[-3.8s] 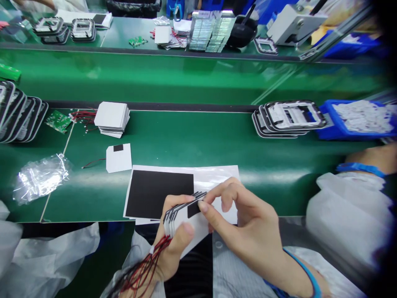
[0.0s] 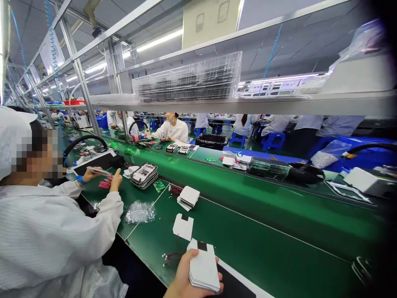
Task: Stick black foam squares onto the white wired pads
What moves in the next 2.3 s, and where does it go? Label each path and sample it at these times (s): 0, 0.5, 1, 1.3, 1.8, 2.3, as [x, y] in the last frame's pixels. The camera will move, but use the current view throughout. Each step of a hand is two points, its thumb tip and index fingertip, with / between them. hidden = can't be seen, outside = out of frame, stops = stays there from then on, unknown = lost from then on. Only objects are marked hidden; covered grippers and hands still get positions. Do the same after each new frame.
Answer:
stack of white wired pads: [203, 272] [200, 270] [194, 265] [191, 262] [179, 259] [177, 264]
white wired pad with black foam square: [203, 264] [200, 264] [196, 256] [193, 253] [189, 221] [183, 224]
left hand: [196, 250]/[217, 260] [195, 248]/[205, 253] [192, 254]/[199, 246] [190, 251]/[195, 245] [178, 253]/[187, 243] [175, 262]/[185, 242]

